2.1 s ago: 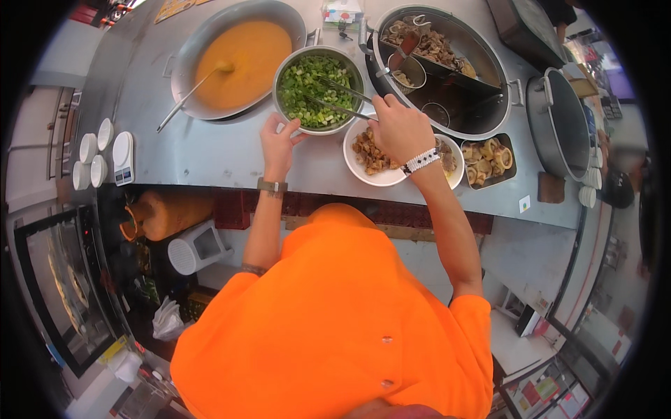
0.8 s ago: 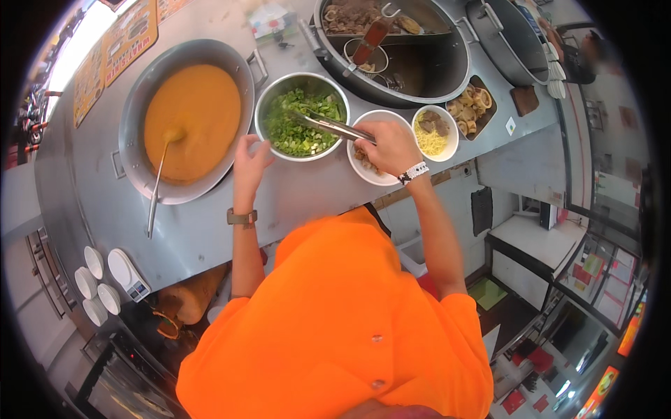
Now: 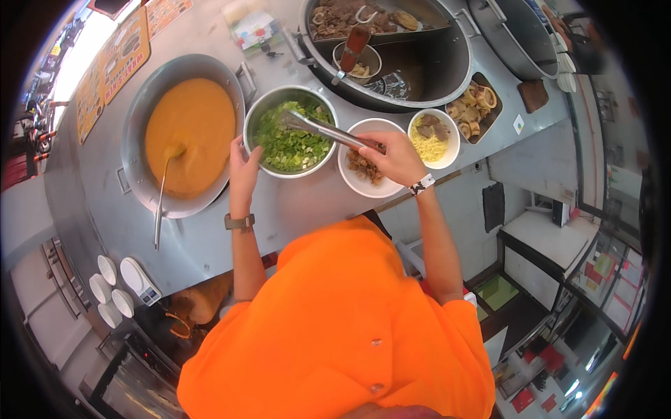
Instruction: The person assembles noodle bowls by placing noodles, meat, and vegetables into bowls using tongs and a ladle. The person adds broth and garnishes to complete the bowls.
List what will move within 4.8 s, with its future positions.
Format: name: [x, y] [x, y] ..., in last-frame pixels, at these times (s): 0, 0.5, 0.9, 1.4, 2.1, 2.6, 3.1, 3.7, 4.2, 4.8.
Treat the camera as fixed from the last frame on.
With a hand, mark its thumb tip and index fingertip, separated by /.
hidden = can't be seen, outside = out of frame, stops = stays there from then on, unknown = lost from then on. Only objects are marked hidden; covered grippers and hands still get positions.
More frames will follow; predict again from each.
metal tongs: [330, 132] [332, 135] [350, 138] [450, 162] [442, 160] [445, 155] [442, 151] [348, 142] [388, 99] [392, 15]
portion of chopped green onions: hidden hidden [314, 110] [439, 130] [421, 141] stops
left hand: [259, 147]/[250, 136] [259, 149]/[254, 140] [255, 147]/[254, 138] [255, 142]/[251, 133] [263, 154]/[259, 144] [269, 162]/[267, 151] [274, 179]/[269, 167] [276, 172]/[270, 156] [279, 182]/[285, 169] [269, 239]/[273, 225]
right hand: [365, 151]/[359, 140] [368, 156]/[364, 144] [385, 166]/[380, 151] [459, 197]/[463, 186] [448, 192]/[453, 183] [450, 187]/[455, 178] [451, 185]/[452, 175] [376, 167]/[378, 144] [420, 137]/[420, 117] [389, 25]/[401, 21]

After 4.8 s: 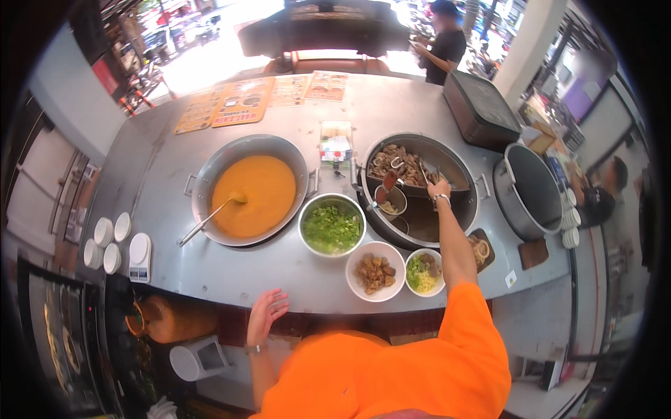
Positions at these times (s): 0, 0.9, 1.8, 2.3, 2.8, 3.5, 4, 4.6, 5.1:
metal tongs: [427, 174] [428, 175] [495, 350] outside outside outside outside outside outside
small white bowl of noodles and meat: [425, 272] [425, 272] [424, 276] [410, 354] outside outside outside stops
portion of chopped green onions: [415, 270] [415, 270] [416, 270] [417, 349] outside outside outside stops
left hand: [269, 298]/[277, 293] [415, 307]/[399, 295] [405, 290]/[410, 277] [389, 337]/[401, 334] outside outside outside stops
right hand: [422, 182]/[432, 180] [432, 190]/[434, 186] [462, 388]/[473, 375] outside outside outside outside outside outside

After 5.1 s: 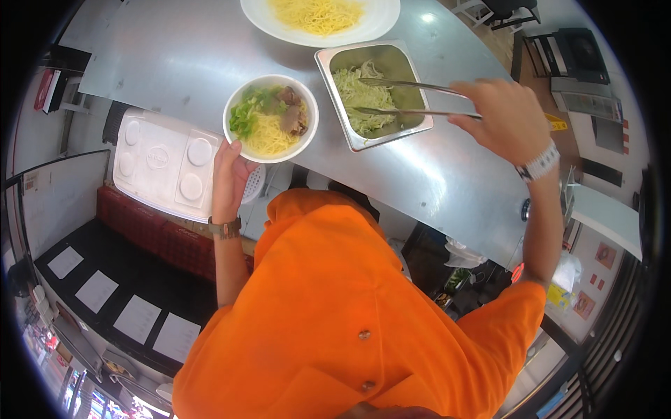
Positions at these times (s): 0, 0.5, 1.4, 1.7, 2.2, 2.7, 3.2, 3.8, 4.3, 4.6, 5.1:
metal tongs: [417, 98] [444, 85] [432, 98] [433, 109] [435, 102] [447, 88] [343, 119] [348, 104] [334, 129] [331, 100] [396, 100]
portion of chopped green onions: [250, 110] [249, 111] [250, 110] [249, 110] [250, 108] [250, 109] [253, 105] [253, 99] stops
clump of bean sprouts: hidden hidden hidden hidden [380, 68] [389, 40] [271, 112] [275, 126] [270, 129] [277, 130] [277, 136]
left hand: [236, 141]/[246, 124] [235, 139]/[246, 124] [239, 141]/[247, 123] [240, 141]/[246, 121] [240, 141]/[246, 120] [247, 143]/[245, 122] [246, 132]/[255, 115] stops
right hand: [462, 113]/[459, 90] [494, 105]/[494, 90] [472, 114]/[477, 108] [473, 132]/[476, 120] [470, 135]/[471, 122] [487, 137]/[482, 123] [395, 139]/[391, 116] [404, 128]/[396, 100] [388, 142]/[383, 118] [386, 121]/[383, 97] [449, 135]/[451, 110]

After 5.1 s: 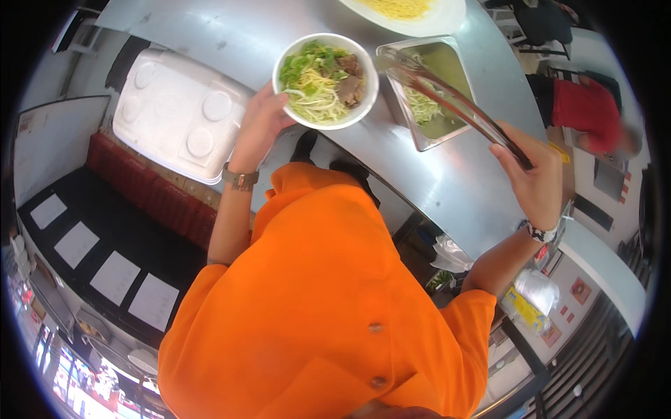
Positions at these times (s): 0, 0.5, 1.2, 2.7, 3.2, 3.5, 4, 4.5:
metal tongs: [453, 102] [466, 115] [489, 118] [406, 114] [391, 119] [485, 114] [446, 106] [476, 80]
clump of bean sprouts: [318, 104] [314, 102] [316, 102] [317, 99] [309, 98] stops
right hand: [495, 149]/[500, 127] [492, 149]/[498, 141] [512, 162]/[519, 154] [451, 151]/[452, 126] [440, 150]/[438, 126] [510, 164]/[515, 142] [474, 138]/[481, 120] [482, 121]/[484, 125]

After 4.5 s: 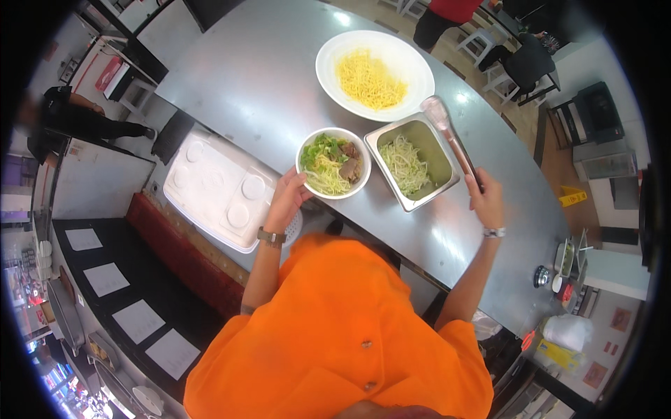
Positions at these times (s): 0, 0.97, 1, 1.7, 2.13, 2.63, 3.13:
metal tongs: [455, 145] [503, 100] [497, 93] [442, 23] [220, 92] [103, 234] [72, 301]
small white bowl of noodles and meat: [333, 162] [352, 163] [351, 162] [241, 340] [188, 364] [136, 353] [158, 359]
square steel pan of bean sprouts: [411, 160] [441, 87] [434, 77] [392, 57] hidden hidden hidden
portion of chopped green onions: [320, 148] [341, 150] [340, 151] [233, 349] [187, 373] [137, 361] [159, 367]
clump of bean sprouts: [325, 179] [341, 182] [341, 182] [254, 356] [197, 374] [138, 359] [148, 365]
left hand: [304, 172]/[312, 161] [314, 171]/[324, 163] [313, 172]/[324, 163] [253, 376]/[245, 361] [199, 393]/[195, 384] [141, 372]/[139, 366] [154, 372]/[154, 368]
right hand: [465, 179]/[470, 183] [479, 105]/[486, 105] [470, 95]/[477, 95] [438, 51]/[456, 55] [240, 119]/[244, 111] [117, 242]/[121, 235] [73, 297]/[73, 288]

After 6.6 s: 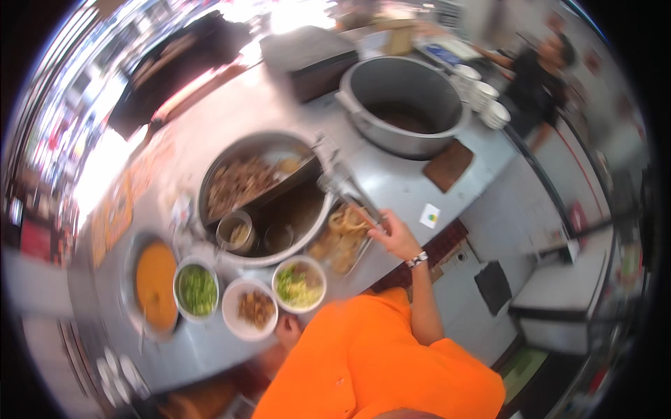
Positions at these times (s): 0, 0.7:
metal tongs: [351, 195] [287, 161]
right hand: [369, 233]/[377, 213] [302, 166]/[305, 151]

